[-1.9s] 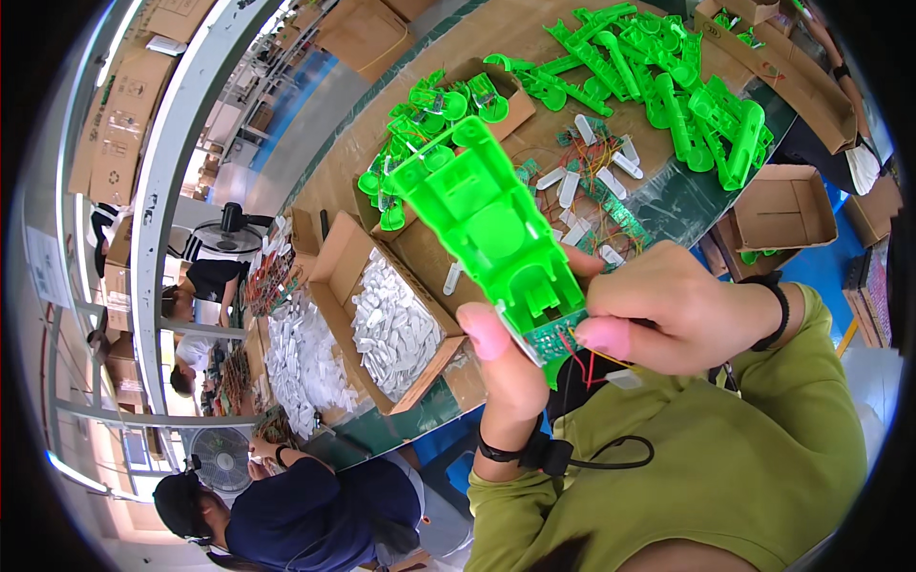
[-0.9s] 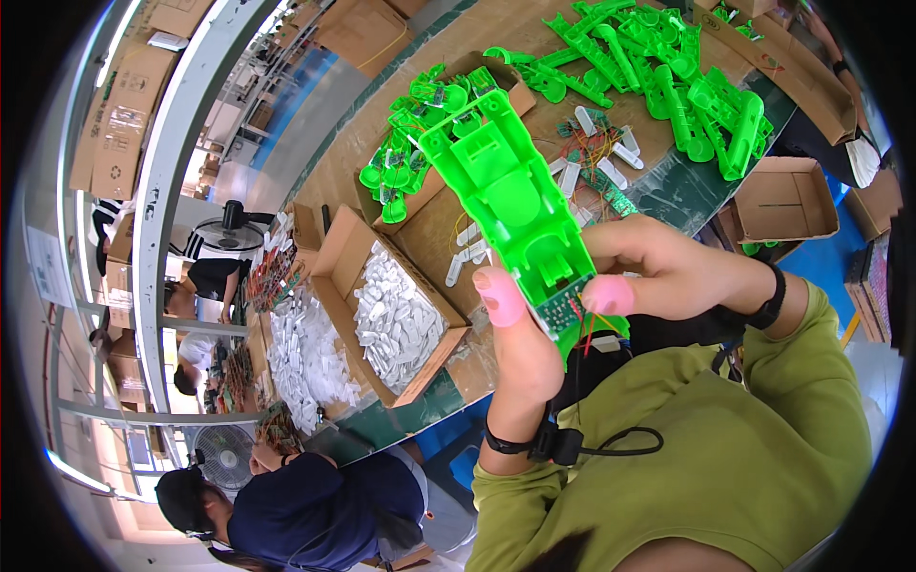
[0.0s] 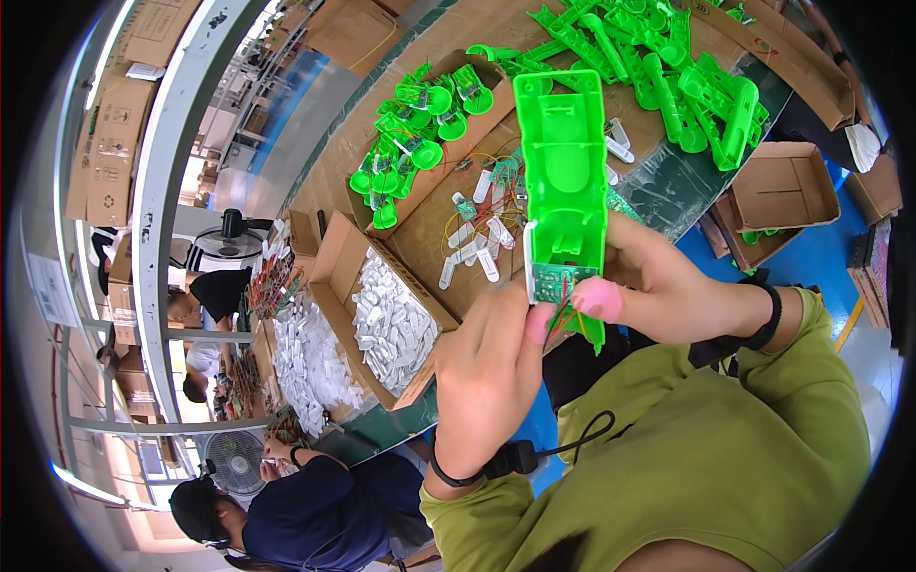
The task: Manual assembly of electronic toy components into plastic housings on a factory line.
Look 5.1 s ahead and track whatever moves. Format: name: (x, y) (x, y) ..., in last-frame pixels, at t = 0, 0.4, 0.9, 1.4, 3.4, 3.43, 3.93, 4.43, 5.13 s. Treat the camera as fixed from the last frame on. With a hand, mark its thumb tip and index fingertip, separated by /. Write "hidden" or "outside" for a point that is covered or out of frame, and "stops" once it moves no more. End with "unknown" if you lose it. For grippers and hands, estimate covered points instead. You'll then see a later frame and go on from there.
green plastic housing: (564, 193) (531, 204) (514, 228) (515, 219) (577, 254) (579, 258) (595, 194) (429, 95) hidden
circuit board with wires and white module: (561, 283) (560, 308) (569, 327) (574, 314) hidden hidden hidden hidden hidden
green plastic housing: (664, 99) (664, 99) (664, 99) (664, 99) (664, 99) (664, 99) (664, 99) (664, 99) (649, 75)
left hand: (534, 308)/(527, 297) (556, 325)/(537, 287) (554, 328)/(537, 275) (550, 323)/(539, 265) (583, 316)/(554, 283) (586, 319)/(557, 287) (575, 236)/(562, 223) (424, 84)/(413, 93) (385, 312)/(380, 303)
right hand: (584, 296)/(543, 237) (586, 314)/(544, 240) (595, 340)/(544, 265) (600, 306)/(559, 255) (602, 193)/(611, 217) (603, 187)/(612, 201) (635, 109)/(605, 130) (666, 123)/(685, 98) (671, 98)/(655, 57)

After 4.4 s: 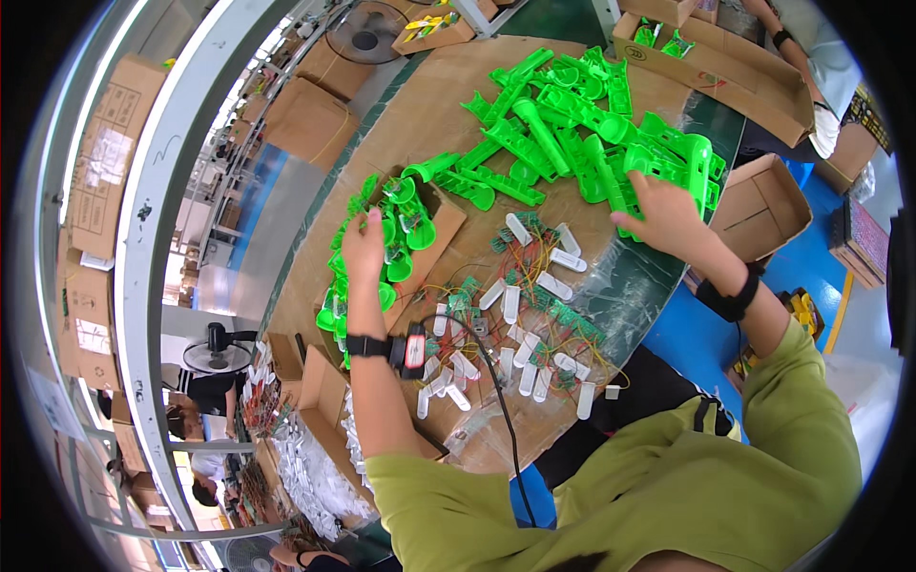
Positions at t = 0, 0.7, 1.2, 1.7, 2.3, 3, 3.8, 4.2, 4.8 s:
green plastic housing: (610, 183) (593, 166) (564, 227) (559, 263) (527, 500) (542, 496) (519, 458) (492, 462) (387, 448)
small white plastic cover: hidden hidden hidden (395, 444) (501, 469) (527, 464) hidden hidden hidden
left hand: (370, 216)/(363, 221) (373, 440)/(368, 430) (416, 449)/(410, 435) (394, 453)/(386, 434) (492, 488)/(488, 473) (513, 487)/(511, 471) (493, 471)/(519, 458) (471, 473)/(503, 460) (440, 460)/(429, 437)
right hand: (617, 216)/(634, 180) (620, 184)/(597, 143) (609, 230)/(577, 193) (600, 280)/(575, 225) (576, 490)/(505, 460) (587, 483)/(504, 467) (483, 271)/(484, 262) (473, 277)/(471, 266) (421, 347)/(416, 335)

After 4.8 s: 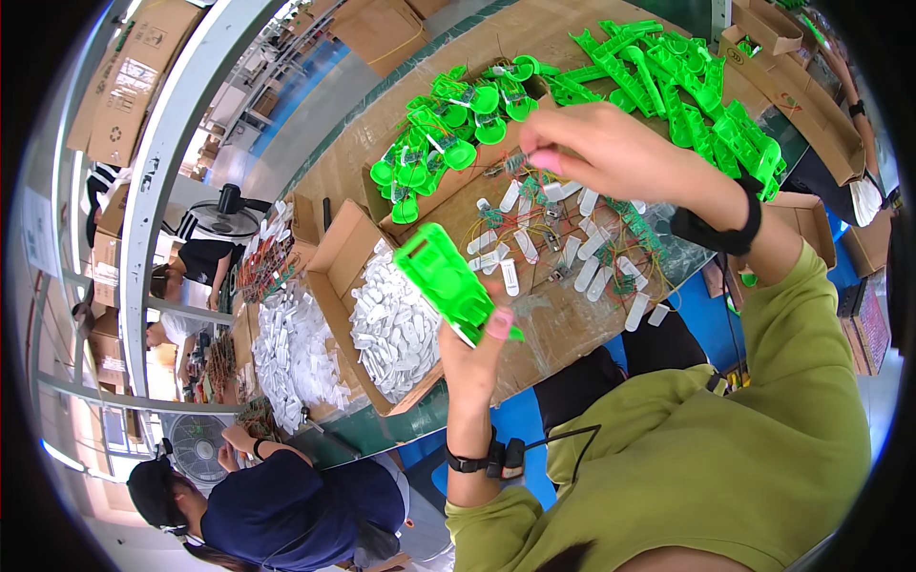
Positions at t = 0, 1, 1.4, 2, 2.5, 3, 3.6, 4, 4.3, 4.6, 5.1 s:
green plastic housing: (449, 283) (469, 262) (506, 248) (517, 246) (574, 196) (599, 221) (596, 255) (591, 245) (570, 255) (584, 265) (589, 238)
small white plastic cover: hidden (490, 340) (514, 344) (542, 349) (556, 275) (568, 278) (564, 297) (562, 322) (560, 340) (579, 353) (589, 317)
circuit board with wires and white module: (515, 162) (602, 324) (574, 344) (562, 336) (583, 284) (591, 300) (581, 320) (601, 355) (618, 360) (635, 361) (638, 329)
left hand: (513, 307)/(498, 285) (539, 355)/(550, 264) (477, 327)/(565, 246) (478, 294)/(521, 204) (573, 318)/(552, 295) (578, 330)/(562, 312) (565, 346)/(554, 329) (598, 368)/(577, 324) (594, 347)/(580, 296) (617, 361)/(602, 305) (619, 336)/(608, 276)
right hand: (548, 164)/(549, 151) (633, 317)/(644, 305) (600, 343)/(623, 327) (583, 331)/(578, 305) (617, 277)/(577, 260) (620, 299)/(578, 249) (607, 317)/(569, 279) (627, 362)/(593, 269) (637, 365)/(600, 279) (644, 367)/(619, 288) (650, 325)/(632, 257)

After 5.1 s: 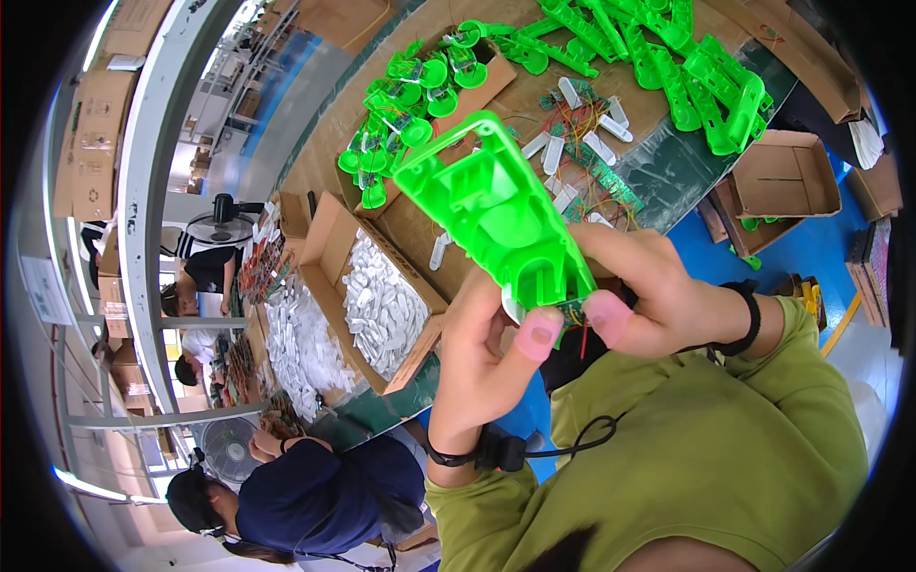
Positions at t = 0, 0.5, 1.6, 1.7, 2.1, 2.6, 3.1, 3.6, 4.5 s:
green plastic housing: (501, 217) (504, 219) (537, 230) (553, 237) (548, 239) (557, 240) (599, 240) (626, 238) (574, 241)
small white plastic cover: (511, 303) (518, 292) (553, 302) (544, 304) (544, 303) (550, 294) (586, 292) (606, 287) (559, 291)
circuit board with wires and white module: (571, 312) (580, 297) (582, 286) hidden hidden hidden hidden hidden hidden
left hand: (549, 320)/(536, 253) (557, 299)/(544, 250) (587, 306)/(543, 269) (579, 302)/(548, 271) (568, 294)/(541, 274) (568, 288)/(538, 269) (600, 287)/(575, 265) (624, 284)/(603, 258) (575, 289)/(577, 274)
right hand: (586, 306)/(551, 233) (591, 292)/(554, 230) (713, 256)/(671, 285) (667, 256)/(650, 287) (653, 244)/(654, 290) (643, 211)/(646, 247) (627, 194)/(627, 223) (664, 182)/(620, 203) (597, 290)/(577, 255)

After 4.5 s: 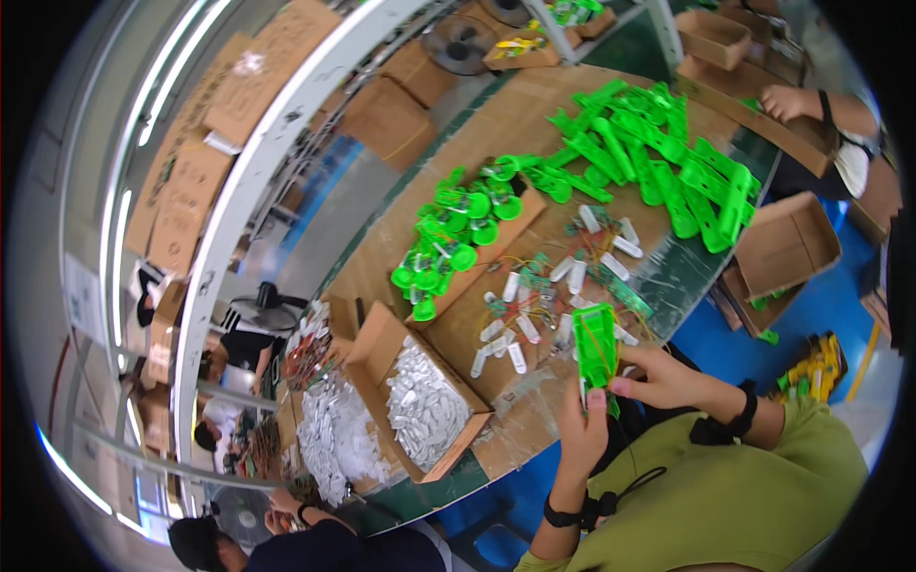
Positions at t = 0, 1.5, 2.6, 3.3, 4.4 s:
green plastic housing: hidden hidden hidden (569, 134) (564, 341)
left hand: (597, 389)/(598, 377) (478, 415)/(476, 405) (456, 407)/(453, 400) (442, 411)/(437, 401) (452, 396)/(440, 386)
right hand: (614, 387)/(598, 361) (707, 130)/(708, 132) (502, 156)/(500, 147) (593, 142)/(589, 140) (585, 363)/(564, 348)

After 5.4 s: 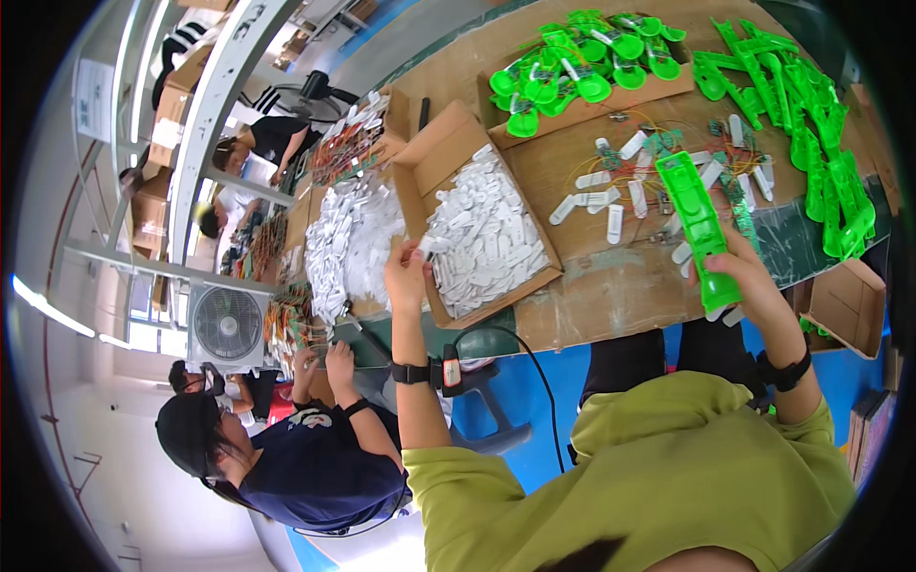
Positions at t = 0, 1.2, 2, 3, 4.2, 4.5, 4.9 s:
green plastic housing: (700, 229) (670, 248) (663, 224) (671, 219) (571, 271) (555, 265) (567, 228)
small white plastic cover: (428, 246) (403, 268) stops
small white plastic cover: hidden (459, 229) (626, 255) (649, 249) hidden hidden (589, 293)
circuit board with wires and white module: hidden hidden (622, 158) (622, 158) (601, 153) (604, 142) (687, 225)
left hand: (420, 252)/(419, 243) (462, 235)/(456, 220) (614, 267)/(606, 249) (647, 270)/(637, 249) (543, 284)/(565, 276) (554, 285)/(557, 265) (643, 255)/(621, 211)
right hand: (708, 261)/(688, 232) (685, 266)/(665, 250) (681, 254)/(658, 228) (682, 262)/(679, 232) (611, 157)/(610, 155) (620, 137)/(618, 124) (693, 225)/(696, 197)

